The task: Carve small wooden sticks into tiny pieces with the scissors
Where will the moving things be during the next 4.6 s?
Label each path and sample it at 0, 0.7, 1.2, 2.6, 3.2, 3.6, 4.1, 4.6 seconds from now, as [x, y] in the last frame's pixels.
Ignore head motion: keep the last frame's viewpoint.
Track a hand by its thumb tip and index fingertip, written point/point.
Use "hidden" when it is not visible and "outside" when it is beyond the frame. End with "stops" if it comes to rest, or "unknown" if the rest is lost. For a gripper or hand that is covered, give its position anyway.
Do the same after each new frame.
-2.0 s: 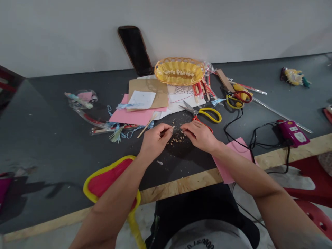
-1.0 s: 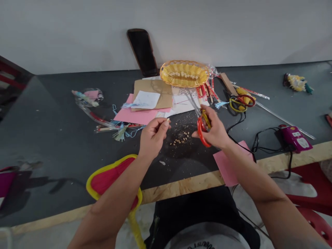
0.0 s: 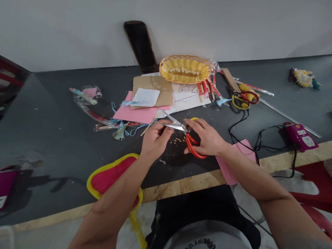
left hand: [174, 125]/[174, 127] [174, 125]/[172, 128] [176, 128]/[175, 132] [177, 128]/[175, 134] [178, 130]/[176, 134] [177, 128]/[175, 132] [176, 129]/[174, 138] [179, 128]/[175, 136]
right hand: [183, 152]/[182, 121] [182, 144]/[181, 123] [181, 149]/[179, 123] [181, 147]/[180, 125] [180, 149]/[180, 124] [180, 147]/[181, 125] [180, 152]/[179, 125] [180, 148]/[180, 125]

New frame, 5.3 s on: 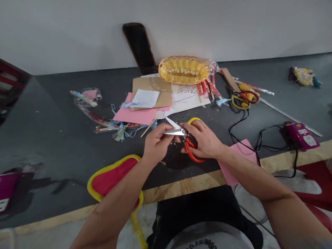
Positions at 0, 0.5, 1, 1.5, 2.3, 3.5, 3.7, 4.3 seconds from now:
scissors with red and yellow handles: [186, 136] [186, 137] [186, 141] [200, 117] [211, 110] stops
short wooden stick: [172, 131] [172, 131] [171, 132] [167, 123] [169, 123] [177, 132] [174, 131] [180, 137]
left hand: [176, 131]/[176, 136] [178, 130]/[175, 137] [175, 132]/[173, 142] [168, 122]/[169, 126] [169, 122]/[172, 123] [184, 133]/[180, 138] [183, 133]/[181, 135] [181, 136]/[183, 138]
right hand: [179, 151]/[179, 126] [180, 149]/[179, 126] [180, 155]/[178, 131] [195, 124]/[199, 107] [196, 111]/[193, 111] [187, 134]/[182, 134] [188, 134]/[184, 132] [189, 135]/[188, 140]

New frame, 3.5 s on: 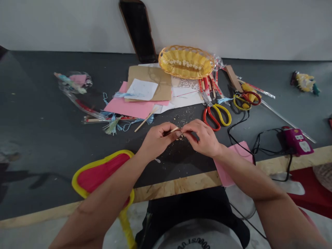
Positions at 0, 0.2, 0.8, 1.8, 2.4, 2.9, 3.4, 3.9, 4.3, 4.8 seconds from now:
short wooden stick: [175, 129] [172, 128] [177, 135] [182, 130] [175, 126] [172, 122] [174, 124] [176, 126] [168, 118] [169, 118]
left hand: [183, 131]/[178, 136] [181, 131]/[178, 133] [178, 134]/[181, 136] [181, 130]/[182, 129] [176, 128]/[178, 125] [169, 123]/[172, 122] [173, 127]/[175, 125] [177, 128]/[177, 127] [172, 120]/[169, 120] [174, 120]/[170, 121]
right hand: [186, 132]/[180, 131] [186, 132]/[182, 130] [187, 133]/[185, 139] [187, 129]/[184, 132] [191, 127]/[188, 130] [191, 124]/[187, 124] [189, 126]/[188, 130] [193, 123]/[188, 125] [193, 123]/[189, 125] [188, 129]/[188, 131]

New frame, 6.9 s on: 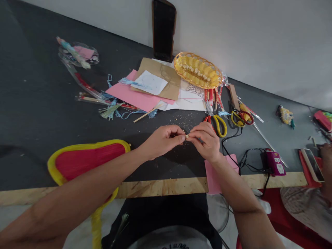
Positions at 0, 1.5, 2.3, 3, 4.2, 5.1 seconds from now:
scissors with red and yellow handles: [212, 118] [211, 118] [191, 128] [188, 131] stops
short wooden stick: [186, 136] [177, 122] [171, 115] [173, 120] [174, 123] [175, 123]
left hand: [187, 138]/[184, 141] [183, 124]/[177, 125] [179, 117]/[172, 117] [180, 122]/[175, 122] [179, 123]/[175, 127] [180, 125]/[176, 126]
right hand: [187, 136]/[187, 138] [211, 123]/[216, 116] [181, 146]/[191, 116] [179, 151]/[184, 120] [177, 147]/[183, 120] [177, 147]/[183, 121]

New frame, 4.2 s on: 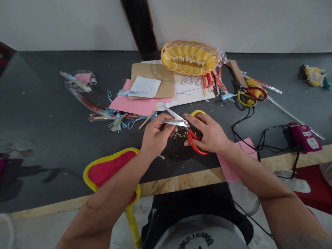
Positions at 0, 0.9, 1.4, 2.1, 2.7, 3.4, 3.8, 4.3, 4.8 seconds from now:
left hand: [176, 120]/[175, 124] [179, 122]/[176, 124] [179, 122]/[176, 126] [178, 123]/[177, 127] [178, 122]/[176, 127] [179, 123]/[175, 127] [179, 124]/[177, 129] stops
right hand: [183, 143]/[183, 115] [182, 143]/[183, 116] [182, 142]/[182, 117] [182, 145]/[183, 117] [182, 142]/[183, 120] [182, 148]/[182, 119] [181, 156]/[183, 117] [182, 155]/[181, 118] [181, 147]/[183, 122]

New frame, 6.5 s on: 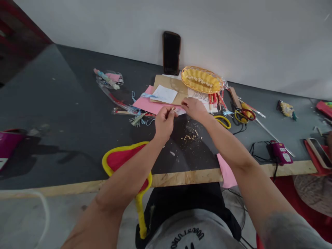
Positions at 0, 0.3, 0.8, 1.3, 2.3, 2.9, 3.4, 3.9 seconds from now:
short wooden stick: [172, 109] [174, 110] [179, 113] [185, 115] [145, 146] [153, 143] [181, 127] [189, 125]
left hand: [173, 110]/[176, 110] [175, 111]/[177, 111] [181, 115]/[182, 113] [185, 117]/[185, 116] [152, 147]/[148, 143] [156, 144]/[153, 144] [188, 131]/[185, 131] [200, 130]/[192, 126]
right hand: [183, 105]/[182, 106] [183, 105]/[182, 106] [198, 126]/[196, 128] [211, 122]/[205, 122] [208, 123]/[204, 121] [207, 125]/[202, 124] [207, 124]/[202, 124] [200, 131]/[198, 130]

